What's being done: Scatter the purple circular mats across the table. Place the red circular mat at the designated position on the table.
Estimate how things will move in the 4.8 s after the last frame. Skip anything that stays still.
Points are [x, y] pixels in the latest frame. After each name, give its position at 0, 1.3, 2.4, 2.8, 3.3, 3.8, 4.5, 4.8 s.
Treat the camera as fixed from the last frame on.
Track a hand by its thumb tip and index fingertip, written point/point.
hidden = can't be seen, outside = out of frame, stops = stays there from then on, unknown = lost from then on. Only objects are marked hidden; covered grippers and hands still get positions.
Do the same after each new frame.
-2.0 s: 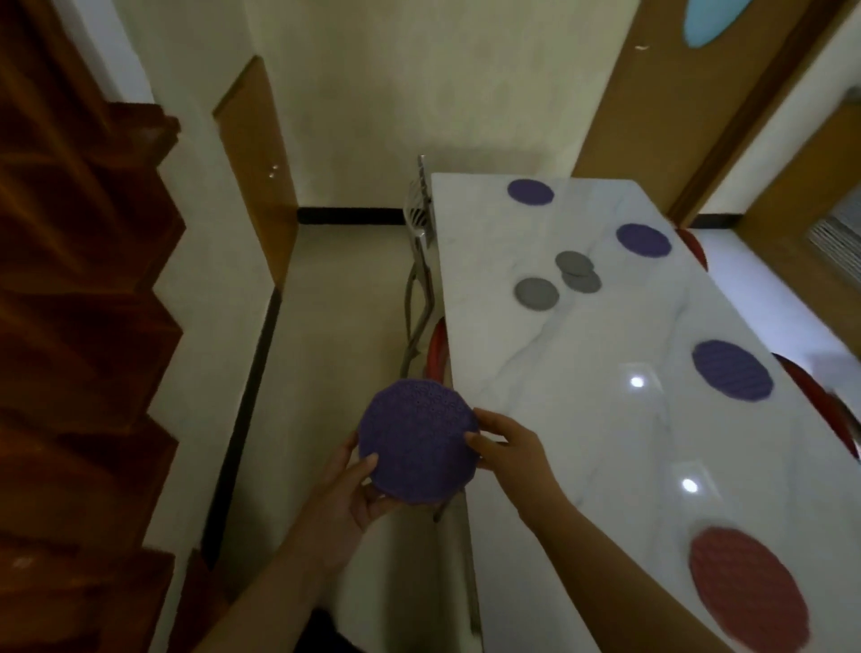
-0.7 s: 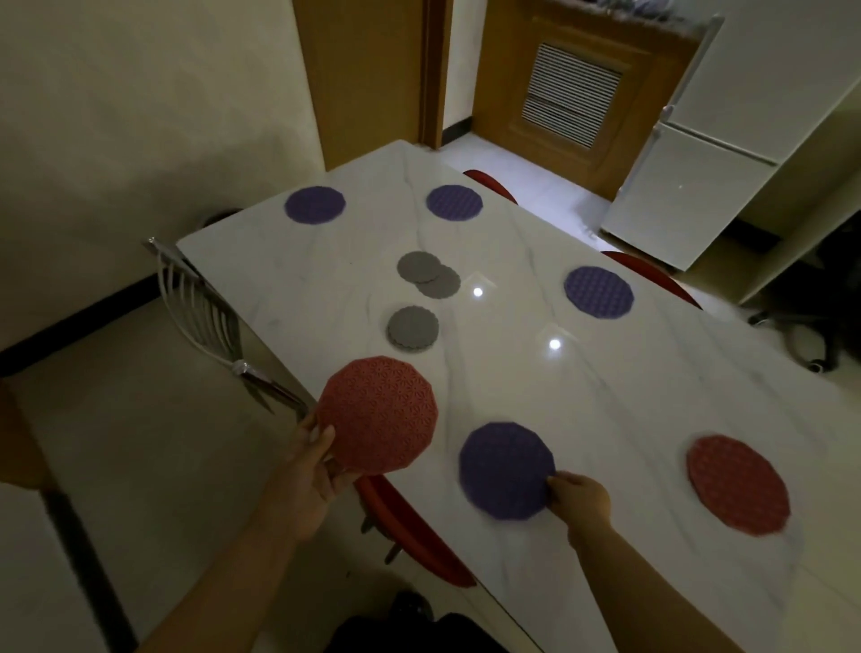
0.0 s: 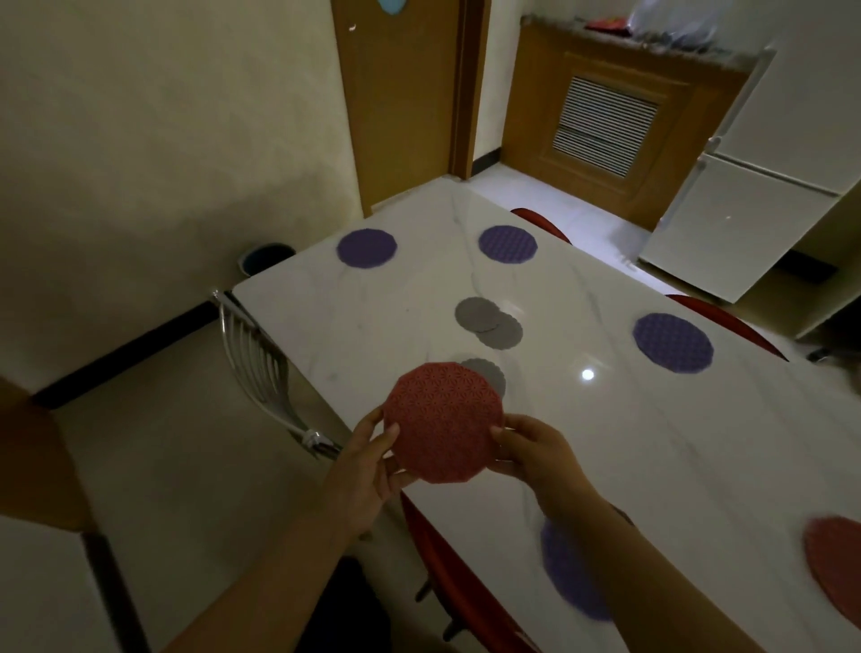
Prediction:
red circular mat: [443, 421] [336, 341] stops
gray scalloped mat: [486, 376] [486, 376] [475, 381] [470, 382] [468, 367] [444, 328] [424, 306] [425, 311]
left hand: [401, 426]/[400, 403] [339, 296]/[355, 298] [456, 352]/[453, 352] [448, 357]/[449, 357] [444, 340]/[444, 343] [427, 317]/[438, 313] [406, 302]/[415, 294] [407, 305]/[416, 300]
right hand: [492, 431]/[484, 421] [399, 362]/[404, 363] [488, 386]/[510, 385] [483, 383]/[495, 376] [486, 364]/[492, 360] [464, 325]/[468, 326] [470, 318]/[503, 308] [490, 310]/[497, 309]

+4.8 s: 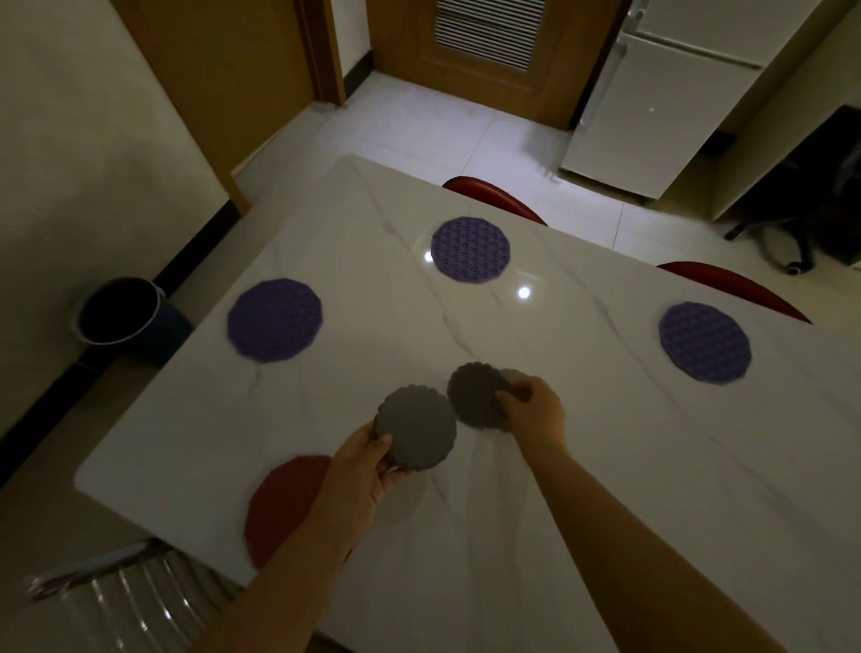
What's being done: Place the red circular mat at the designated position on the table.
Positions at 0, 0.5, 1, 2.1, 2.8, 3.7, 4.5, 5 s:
gray scalloped mat: [515, 382] [515, 382] [515, 382] [504, 404] [456, 457] hidden hidden hidden
gray scalloped mat: [479, 394] [443, 435] [442, 442] [426, 442] hidden hidden hidden hidden
gray scalloped mat: [416, 427] [422, 436] [440, 444] [425, 443] [437, 460] [439, 527] [431, 533] [420, 542]
left hand: [389, 435]/[396, 414] [402, 440]/[414, 418] [420, 451]/[427, 425] [404, 454]/[408, 428] [420, 465]/[428, 438] [421, 537]/[403, 481] [399, 532]/[410, 496] [387, 553]/[398, 504]
right hand: [502, 390]/[508, 382] [472, 424]/[475, 418] [467, 428]/[475, 409] [511, 404]/[529, 376] [482, 440]/[488, 432] [468, 516]/[478, 480] [467, 523]/[469, 482] [451, 528]/[456, 493]

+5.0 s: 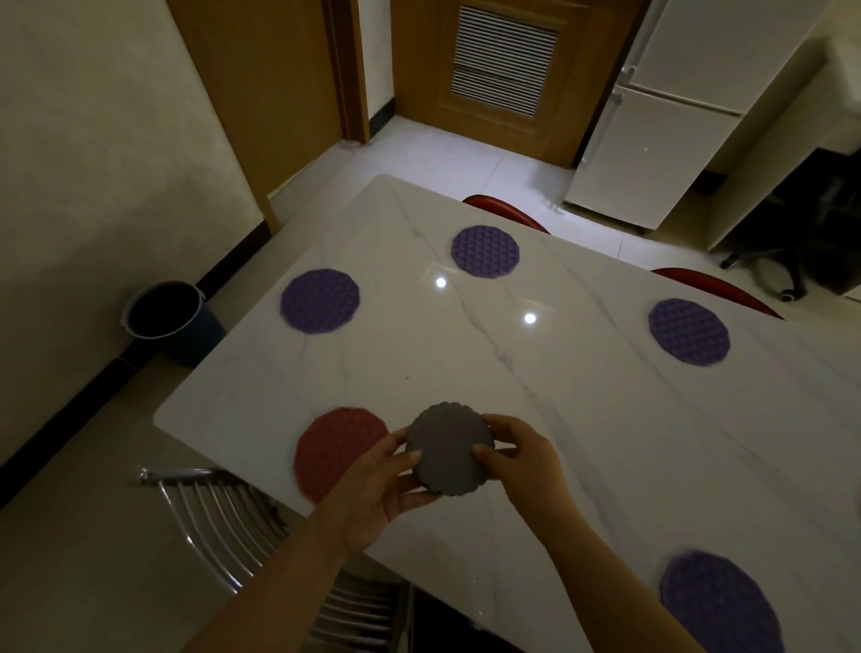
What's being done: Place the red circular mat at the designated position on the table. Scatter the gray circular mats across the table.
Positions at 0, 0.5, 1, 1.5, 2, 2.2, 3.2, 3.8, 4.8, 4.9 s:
gray scalloped mat: hidden hidden [467, 455] [437, 488] [439, 499] stops
gray scalloped mat: [449, 448] [448, 459] [370, 424] [366, 436] [390, 445] [420, 462] [645, 601] outside outside outside
left hand: [424, 454]/[430, 428] [421, 465]/[427, 440] [343, 439]/[349, 412] [339, 445]/[346, 417] [360, 452]/[372, 427] [393, 466]/[404, 441] [619, 604]/[616, 571] outside/[720, 626] outside outside
right hand: [474, 443]/[478, 417] [475, 449]/[479, 430] [492, 453]/[494, 450] [460, 489]/[469, 485] [458, 450]/[467, 435] [450, 463]/[460, 435] outside outside outside outside

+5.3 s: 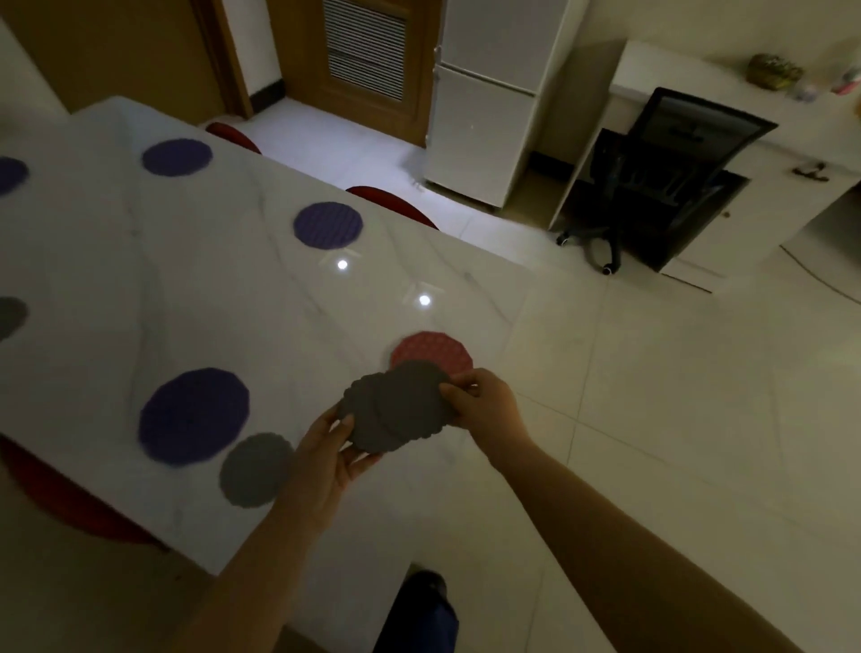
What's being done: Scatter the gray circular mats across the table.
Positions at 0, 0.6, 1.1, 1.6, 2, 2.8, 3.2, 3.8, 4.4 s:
gray scalloped mat: [414, 399] [483, 315] [469, 314] [472, 322] stops
gray scalloped mat: hidden hidden hidden hidden hidden hidden [376, 152] [293, 155] [284, 196]
gray scalloped mat: [369, 415] [413, 370] [439, 365] [453, 316] [489, 248] [418, 175] [368, 169] [340, 179] [324, 186]
left hand: [349, 420]/[357, 401] [398, 383]/[388, 373] [430, 380]/[413, 373] [443, 325]/[428, 321] [484, 255]/[467, 257] [419, 188]/[404, 189] [378, 169]/[366, 175] [354, 180]/[345, 190] [340, 189]/[332, 193]
right hand: [441, 384]/[446, 386] [500, 297]/[499, 297] [483, 292]/[480, 294] [483, 268]/[474, 268] [498, 227]/[478, 226] [417, 152]/[406, 155] [361, 143]/[363, 146] [277, 150]/[277, 150] [267, 190]/[262, 195]

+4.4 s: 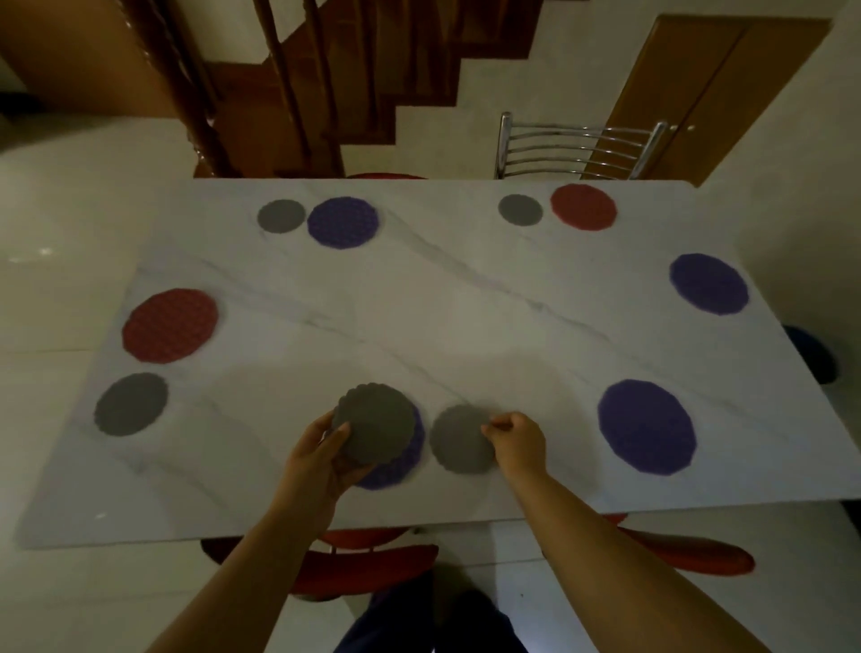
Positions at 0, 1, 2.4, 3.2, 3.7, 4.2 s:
gray scalloped mat: [374, 423] [499, 393] [697, 403] [742, 348] [747, 253] [698, 233]
left hand: [343, 426]/[349, 410] [472, 395]/[470, 380] [676, 413]/[673, 400] [710, 351]/[711, 341] [700, 296]/[696, 291] [671, 295]/[668, 290]
right hand: [484, 425]/[491, 425] [527, 386]/[526, 364] [757, 409]/[754, 405] [771, 338]/[768, 334] [766, 255]/[772, 252] [716, 235]/[715, 232]

